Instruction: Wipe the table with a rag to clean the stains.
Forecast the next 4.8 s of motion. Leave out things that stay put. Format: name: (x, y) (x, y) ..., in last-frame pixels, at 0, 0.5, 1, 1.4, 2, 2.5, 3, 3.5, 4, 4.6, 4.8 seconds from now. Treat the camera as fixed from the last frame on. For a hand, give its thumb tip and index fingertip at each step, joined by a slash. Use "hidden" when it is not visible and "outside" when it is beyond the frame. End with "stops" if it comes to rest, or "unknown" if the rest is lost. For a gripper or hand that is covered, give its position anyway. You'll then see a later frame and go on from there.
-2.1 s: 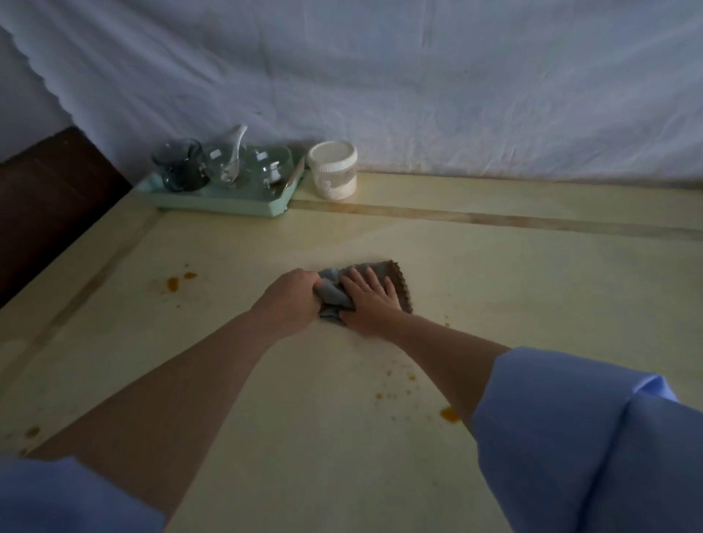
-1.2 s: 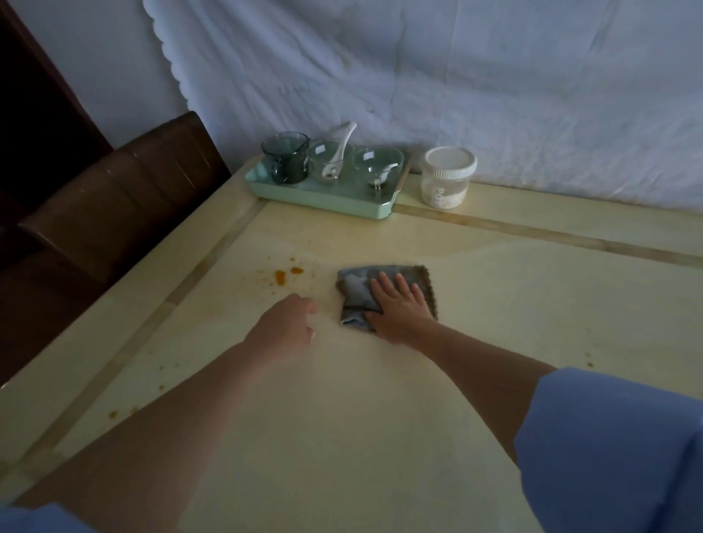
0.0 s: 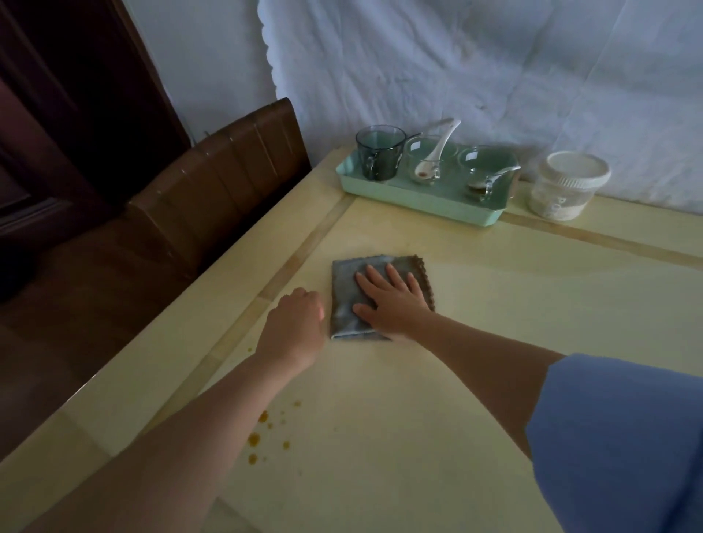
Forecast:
gray rag with brown scalloped edge: (380, 296) (361, 282) (357, 341) (348, 327) (234, 416) (230, 448) (186, 495) (133, 476) outside outside outside
left hand: (312, 311)/(320, 310) (318, 306)/(325, 290) (327, 329)/(333, 321) (275, 363)/(289, 337) (160, 449)/(175, 412) (141, 478)/(161, 435) (103, 513)/(122, 474) outside/(97, 492) outside outside outside
right hand: (354, 301)/(356, 269) (332, 287)/(341, 256) (325, 347)/(334, 308) (329, 339)/(320, 319) (206, 431)/(202, 391) (201, 459)/(210, 400) (148, 508)/(169, 438) (80, 500)/(112, 430) outside/(219, 504) outside outside

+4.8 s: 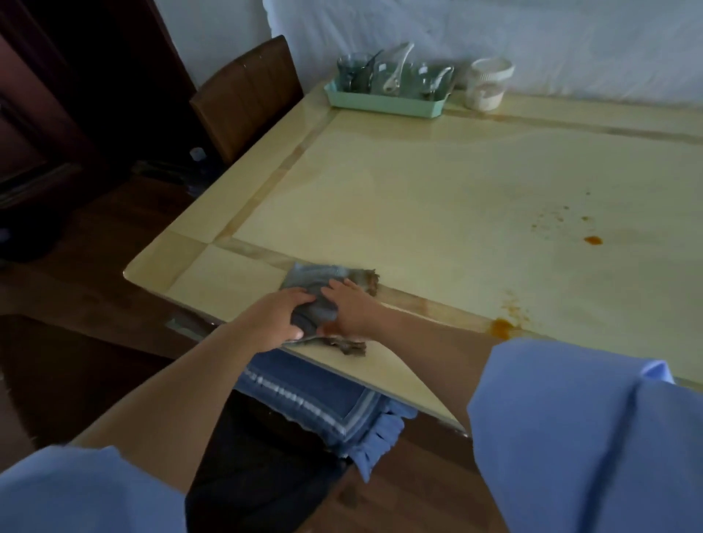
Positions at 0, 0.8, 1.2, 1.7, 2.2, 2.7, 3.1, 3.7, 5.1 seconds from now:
gray rag with brown scalloped edge: (328, 306) (437, 325) (462, 321) (569, 347) (468, 330) (615, 379) (544, 378) (678, 403) (529, 213)
left hand: (305, 328)/(313, 290) (427, 348)/(431, 304) (455, 346)/(456, 297) (557, 370)/(558, 318) (459, 355)/(460, 305) (600, 409)/(604, 354) (530, 402)/(541, 355) (664, 408)/(649, 353) (544, 216)/(537, 192)
right hand: (313, 327)/(319, 290) (434, 357)/(447, 304) (457, 347)/(473, 301) (563, 372)/(575, 323) (474, 359)/(482, 310) (609, 404)/(627, 351) (553, 418)/(553, 358) outside/(687, 369) (678, 238)/(652, 220)

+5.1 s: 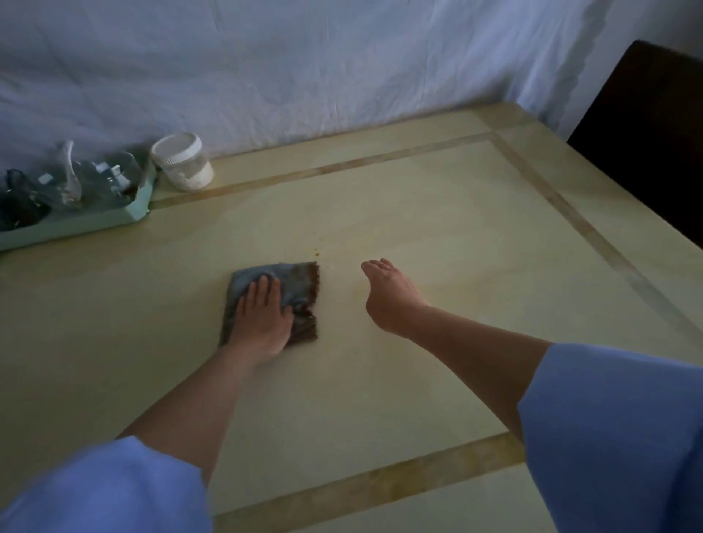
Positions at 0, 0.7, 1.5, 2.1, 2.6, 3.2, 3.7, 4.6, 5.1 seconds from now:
gray rag with brown scalloped edge: (272, 303) (361, 276) (470, 334) (658, 356) outside (642, 494) outside outside outside
left hand: (286, 302)/(271, 275) (381, 277)/(375, 249) (503, 336)/(480, 299) (673, 373)/(655, 321) outside (695, 524)/(665, 449) outside/(300, 524) outside outside
right hand: (386, 293)/(366, 273) (410, 279)/(398, 255) (583, 349)/(551, 321) outside/(693, 343) outside outside/(682, 448) outside/(413, 498) outside/(335, 485) outside

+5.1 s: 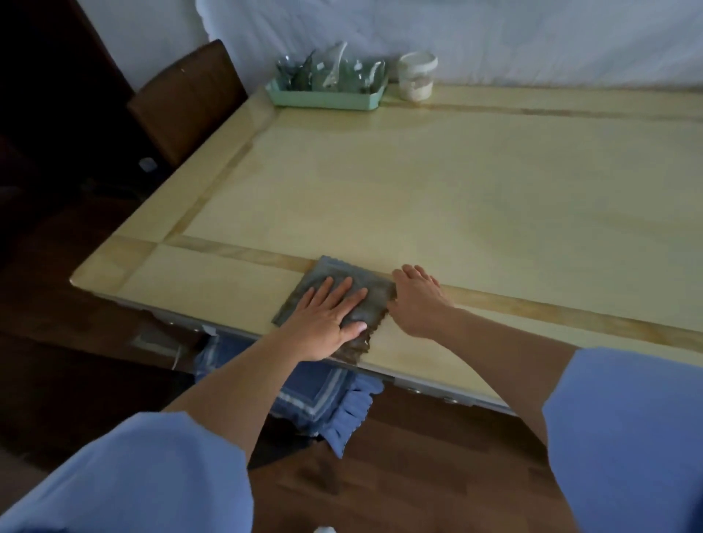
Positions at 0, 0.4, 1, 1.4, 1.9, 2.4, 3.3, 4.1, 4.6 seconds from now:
gray rag with brown scalloped edge: (335, 307) (182, 287) (133, 271) (264, 266) (470, 281) (519, 297) (586, 315) outside outside
left hand: (363, 321)/(363, 285) (204, 295)/(206, 266) (162, 271)/(158, 246) (291, 273)/(299, 248) (491, 293)/(507, 287) (506, 293)/(518, 283) (561, 278)/(561, 282) outside outside
right hand: (394, 298)/(397, 281) (297, 283)/(308, 262) (190, 281)/(199, 261) (293, 250)/(294, 246) (509, 287)/(512, 281) (541, 295)/(541, 292) (647, 302)/(626, 292) outside outside

